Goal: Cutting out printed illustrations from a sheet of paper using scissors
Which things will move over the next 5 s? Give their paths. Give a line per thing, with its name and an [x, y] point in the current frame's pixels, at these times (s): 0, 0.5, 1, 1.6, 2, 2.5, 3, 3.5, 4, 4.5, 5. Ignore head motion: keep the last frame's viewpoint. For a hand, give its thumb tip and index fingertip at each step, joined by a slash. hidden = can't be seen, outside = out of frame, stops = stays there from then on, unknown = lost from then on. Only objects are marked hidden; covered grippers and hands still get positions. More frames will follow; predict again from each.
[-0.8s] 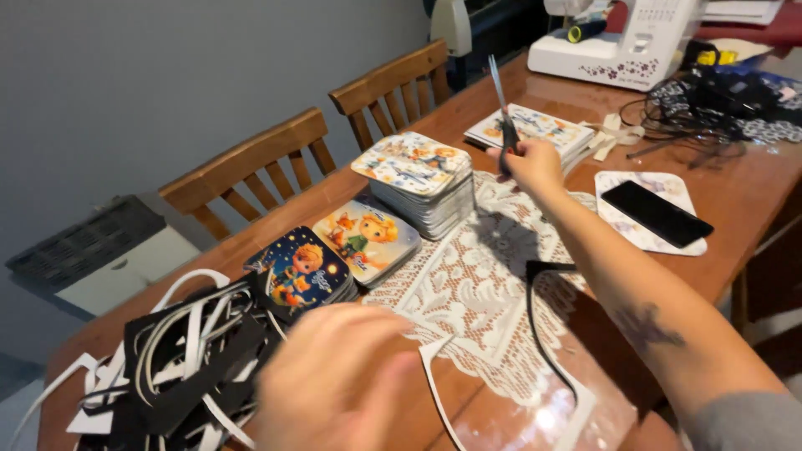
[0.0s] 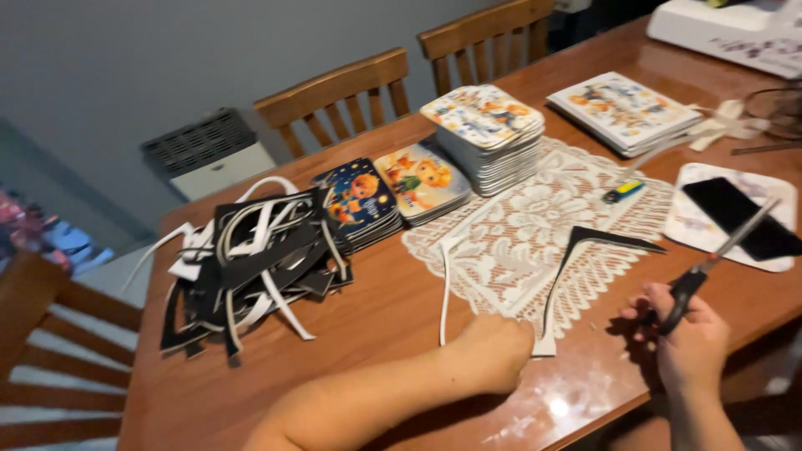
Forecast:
black-handled scissors: [697, 276] [680, 276] [666, 281] [667, 270] [585, 76] [542, 87] [573, 96] [605, 130] [762, 2] [646, 283] [622, 326]
black and white offcut strip: [541, 336] [216, 102] [293, 217] hidden hidden hidden hidden hidden hidden hidden hidden
printed illustration sheet with black backing: [623, 106] [623, 106] [623, 106] [623, 106] [623, 106] [623, 106] [623, 106] [622, 104] [668, 52] [549, 252] [548, 274]
left hand: [517, 366]/[518, 348] [167, 113]/[185, 103] [276, 216]/[266, 208] [439, 97]/[430, 113] [443, 96]/[414, 121] [441, 92]/[436, 112] [472, 118]/[449, 111] [599, 364]/[595, 297] [570, 344]/[568, 321] [558, 409]/[541, 343] [522, 369]/[536, 352]
right hand: [646, 284]/[645, 293] [637, 288]/[639, 291] [630, 299]/[631, 296] [626, 276]/[621, 275] [559, 100]/[570, 111] [523, 101]/[533, 111] [589, 120]/[591, 112] [623, 146]/[631, 144] [739, 46]/[751, 28] [631, 295]/[642, 279] [599, 339]/[605, 330]

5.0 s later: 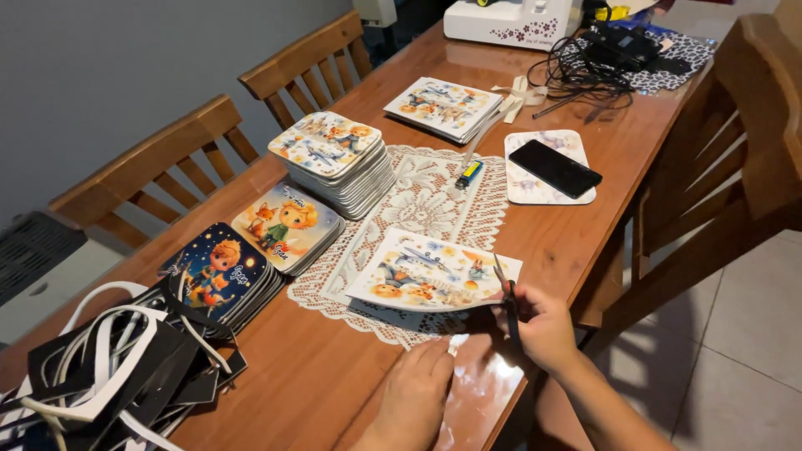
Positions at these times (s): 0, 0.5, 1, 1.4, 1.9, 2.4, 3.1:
left hand: [444, 374]/[449, 352] [452, 384]/[454, 355] [456, 384]/[451, 370] [455, 381]/[452, 362] [447, 388]/[449, 364] [448, 382]/[450, 361] [504, 443]/[492, 368]

